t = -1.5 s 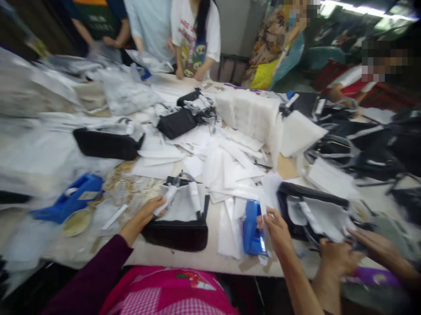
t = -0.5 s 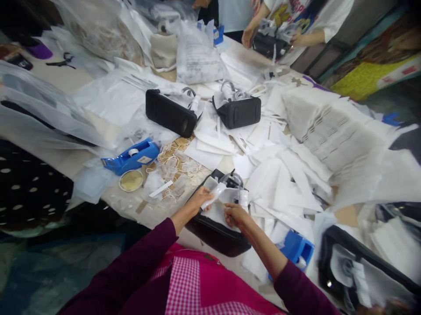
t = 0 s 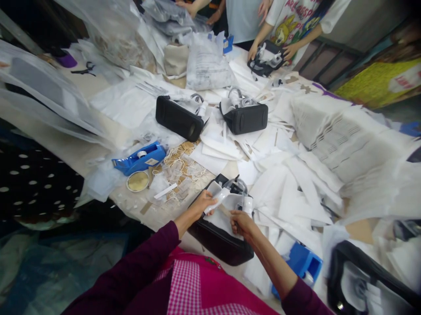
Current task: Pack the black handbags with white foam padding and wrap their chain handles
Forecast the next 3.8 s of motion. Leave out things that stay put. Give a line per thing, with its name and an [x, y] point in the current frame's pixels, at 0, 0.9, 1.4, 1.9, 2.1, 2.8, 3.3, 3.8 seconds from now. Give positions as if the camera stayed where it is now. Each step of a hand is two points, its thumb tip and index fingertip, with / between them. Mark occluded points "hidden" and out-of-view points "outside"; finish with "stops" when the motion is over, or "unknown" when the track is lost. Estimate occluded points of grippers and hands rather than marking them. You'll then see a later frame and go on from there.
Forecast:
black handbag with gold clasp: [222, 229] [221, 234] [221, 238] [220, 236] stops
left hand: [219, 198]/[212, 196] [219, 201]/[214, 203] [220, 203]/[216, 206] [221, 206]/[220, 202] [221, 205]/[219, 202] [221, 205]/[220, 200] [218, 204]/[216, 203] [217, 204]/[217, 202]
right hand: [230, 220]/[227, 214] [222, 213]/[224, 208] [226, 201]/[223, 204] [219, 196]/[218, 198] [218, 196]/[217, 195] [218, 196]/[216, 197] [216, 200]/[215, 201] [228, 205]/[213, 200]

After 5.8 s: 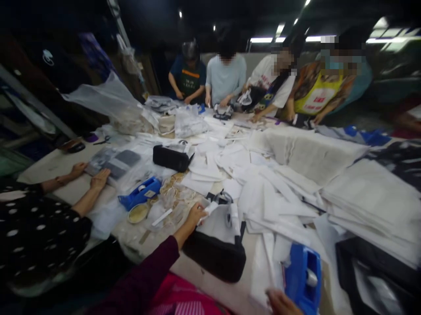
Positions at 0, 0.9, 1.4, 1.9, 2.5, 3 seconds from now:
black handbag with gold clasp: [216, 243] [210, 240] [212, 237] [211, 235] [212, 240] [213, 238]
left hand: [208, 213]/[202, 210] [208, 214]/[207, 212] [208, 213]/[205, 211] [208, 212]/[207, 211] [196, 212]/[195, 211] [202, 213]/[201, 212]
right hand: [252, 256]/[251, 261] [210, 218]/[212, 216] [208, 218]/[212, 213] [207, 214]/[207, 211] [244, 237]/[246, 236] [234, 229]/[234, 228]

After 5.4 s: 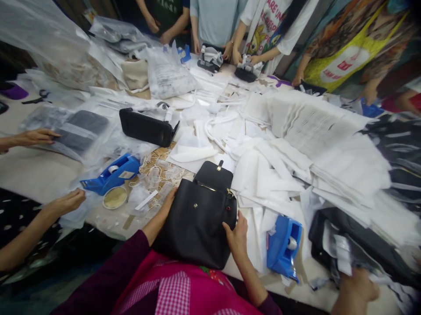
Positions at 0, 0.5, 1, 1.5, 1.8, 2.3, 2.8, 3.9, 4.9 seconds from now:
black handbag with gold clasp: [197, 220] [196, 224] [196, 219] [197, 220] [199, 217] [196, 219] [202, 214] [202, 213] [218, 208]
left hand: [184, 193]/[184, 189] [185, 198]/[189, 193] [172, 227]/[173, 221] [172, 235]/[171, 229] [172, 247]/[173, 233] [171, 243]/[170, 238] [171, 222]/[175, 217] [196, 195]/[194, 189] [241, 196]/[232, 198]
right hand: [227, 221]/[236, 210] [197, 199]/[201, 190] [213, 202]/[208, 189] [189, 199]/[191, 192] [205, 203]/[198, 194] [193, 196]/[194, 196] [194, 186]/[194, 187] [209, 180]/[208, 176] [232, 224]/[245, 215]

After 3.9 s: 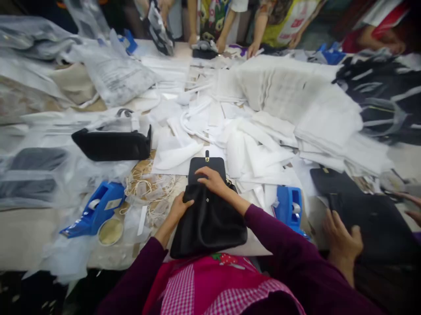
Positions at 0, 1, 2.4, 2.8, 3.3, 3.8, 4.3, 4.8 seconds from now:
black handbag with gold clasp: [208, 215] [222, 206] [216, 200] [213, 202] [216, 210] [211, 209] [212, 201] [211, 204]
left hand: [195, 200]/[192, 193] [240, 186]/[232, 190] [237, 173]/[237, 179] [238, 173]/[235, 181] [219, 174]/[215, 170] [199, 186]/[195, 185] [199, 182]/[193, 173] [214, 205]/[217, 185]
right hand: [204, 180]/[201, 176] [240, 216]/[250, 202] [236, 231]/[236, 219] [241, 227]/[237, 214] [232, 200]/[232, 197] [232, 197]/[228, 183] [231, 194]/[226, 181] [231, 193]/[225, 180]

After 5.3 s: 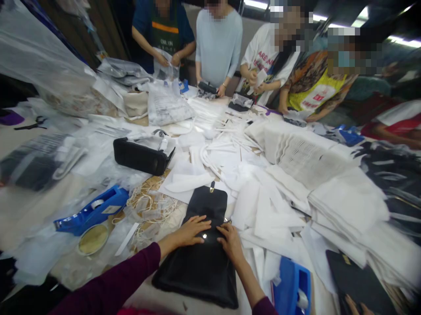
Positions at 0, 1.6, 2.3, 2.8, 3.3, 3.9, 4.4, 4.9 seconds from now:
black handbag with gold clasp: [201, 250] [202, 242] [203, 218] [203, 218] [203, 220] [202, 229] stops
thin white padding sheet: hidden hidden [183, 171] [206, 148] [211, 157] [218, 168] [218, 165] [218, 162]
left hand: [203, 242]/[212, 227] [200, 240]/[212, 227] [203, 240]/[209, 226] [198, 240]/[210, 225] [196, 238]/[210, 224] stops
right hand: [221, 238]/[215, 226] [240, 213]/[241, 223] [186, 166]/[187, 162] [219, 144]/[219, 148] unknown

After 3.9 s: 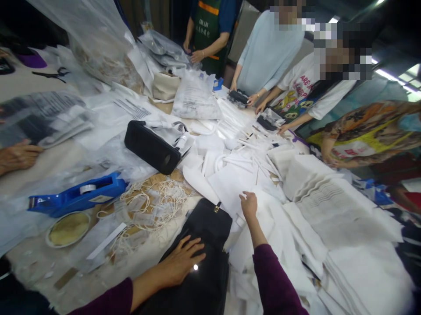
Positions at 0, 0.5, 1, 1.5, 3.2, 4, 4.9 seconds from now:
black handbag with gold clasp: [197, 261] [201, 265] [196, 260] [195, 253] hidden outside [200, 314]
thin white padding sheet: [233, 187] [235, 186] [236, 183] [236, 176] [201, 262] [198, 263] hidden
left hand: [190, 269]/[209, 258] [191, 269]/[209, 258] [190, 269]/[209, 258] [189, 271]/[209, 258] [187, 236]/[196, 236] [187, 241]/[187, 222] unknown
right hand: [243, 196]/[243, 193] [229, 203]/[224, 202] [226, 193]/[229, 197] [230, 187]/[223, 184] [214, 298]/[200, 285] [197, 265]/[197, 246] unknown

